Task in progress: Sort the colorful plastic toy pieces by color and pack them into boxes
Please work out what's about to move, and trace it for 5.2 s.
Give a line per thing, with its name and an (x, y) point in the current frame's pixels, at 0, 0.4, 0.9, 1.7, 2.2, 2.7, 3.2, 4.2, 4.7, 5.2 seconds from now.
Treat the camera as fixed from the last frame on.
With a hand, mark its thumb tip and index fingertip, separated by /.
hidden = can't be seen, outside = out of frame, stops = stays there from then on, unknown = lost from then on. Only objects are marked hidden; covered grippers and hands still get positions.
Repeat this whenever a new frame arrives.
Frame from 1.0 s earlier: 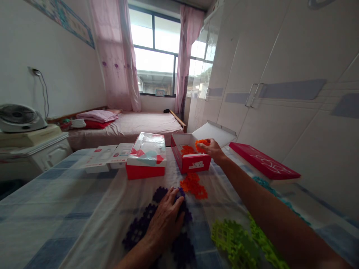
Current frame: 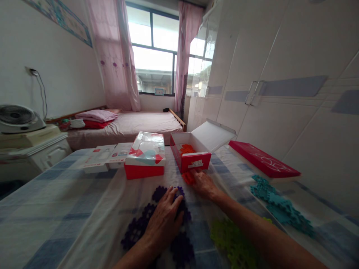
red shoebox with hinged lid: (192, 155) (192, 155) (192, 155) (192, 155) (192, 155) (192, 155) (191, 155) (233, 162) (236, 164) (236, 163)
orange plastic pieces: (189, 178) (185, 178) (195, 165) (187, 149) (187, 149) (187, 149) (187, 149) (229, 155) stops
orange plastic pieces: (201, 193) (201, 193) (201, 193) (201, 186) (193, 180) (197, 152) (190, 150) (234, 158) stops
right hand: (192, 183)/(190, 173) (184, 182)/(185, 174) (193, 166)/(190, 163) (200, 193)/(200, 187) (191, 184)/(194, 179) (191, 154)/(196, 150) (194, 165)/(192, 156) (245, 173)/(241, 165) (272, 159)/(277, 149) (279, 134)/(280, 137)

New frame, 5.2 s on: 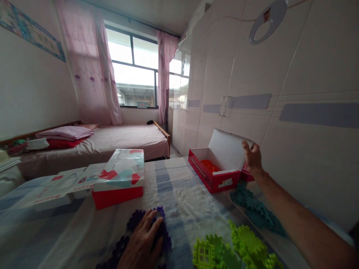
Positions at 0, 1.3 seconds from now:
right hand: (244, 142)/(246, 144) (209, 171)/(208, 165)

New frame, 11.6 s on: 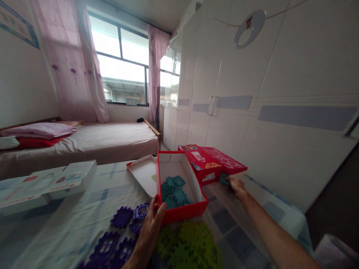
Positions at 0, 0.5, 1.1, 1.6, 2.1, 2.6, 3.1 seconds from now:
red box base with white interior: hidden hidden (172, 177) (261, 198) (286, 212) (282, 207) (274, 202)
teal plastic pieces: hidden hidden (171, 185) (260, 207) (293, 218) (288, 211) hidden
right hand: (225, 173)/(225, 173) (223, 169)/(225, 178) (202, 191)/(199, 183) (311, 224)/(305, 223) (338, 226)/(339, 230) (322, 212)/(320, 217) unknown

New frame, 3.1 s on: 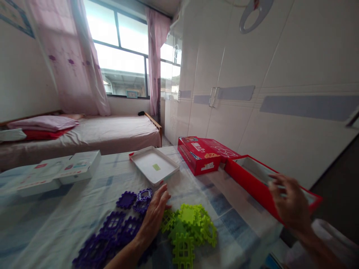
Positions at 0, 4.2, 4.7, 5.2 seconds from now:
white, teal and red patterned lid: (154, 164) hidden hidden (267, 180)
left hand: (168, 190)/(168, 185) (167, 190)/(169, 189) (167, 191)/(170, 189) (159, 183)/(165, 180)

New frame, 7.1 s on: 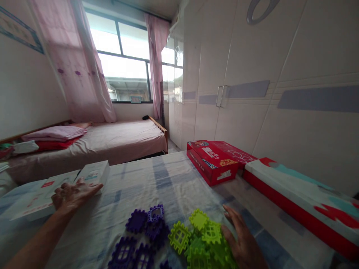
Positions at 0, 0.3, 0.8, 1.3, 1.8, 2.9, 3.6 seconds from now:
small white box base: (108, 184) (119, 183) (179, 181) (181, 184) stops
small white box lid: (106, 176) (117, 175) (177, 173) (149, 168) (122, 194) (125, 196) (125, 196)
lime green plastic pieces: (204, 247) (204, 247) (204, 247) (204, 247) (196, 247) (215, 215) (182, 171)
right hand: (225, 225)/(224, 208) (224, 224)/(223, 208) (224, 226)/(221, 209) (219, 241)/(216, 212) outside/(196, 231) (217, 224)/(211, 209) (182, 175)/(181, 168)

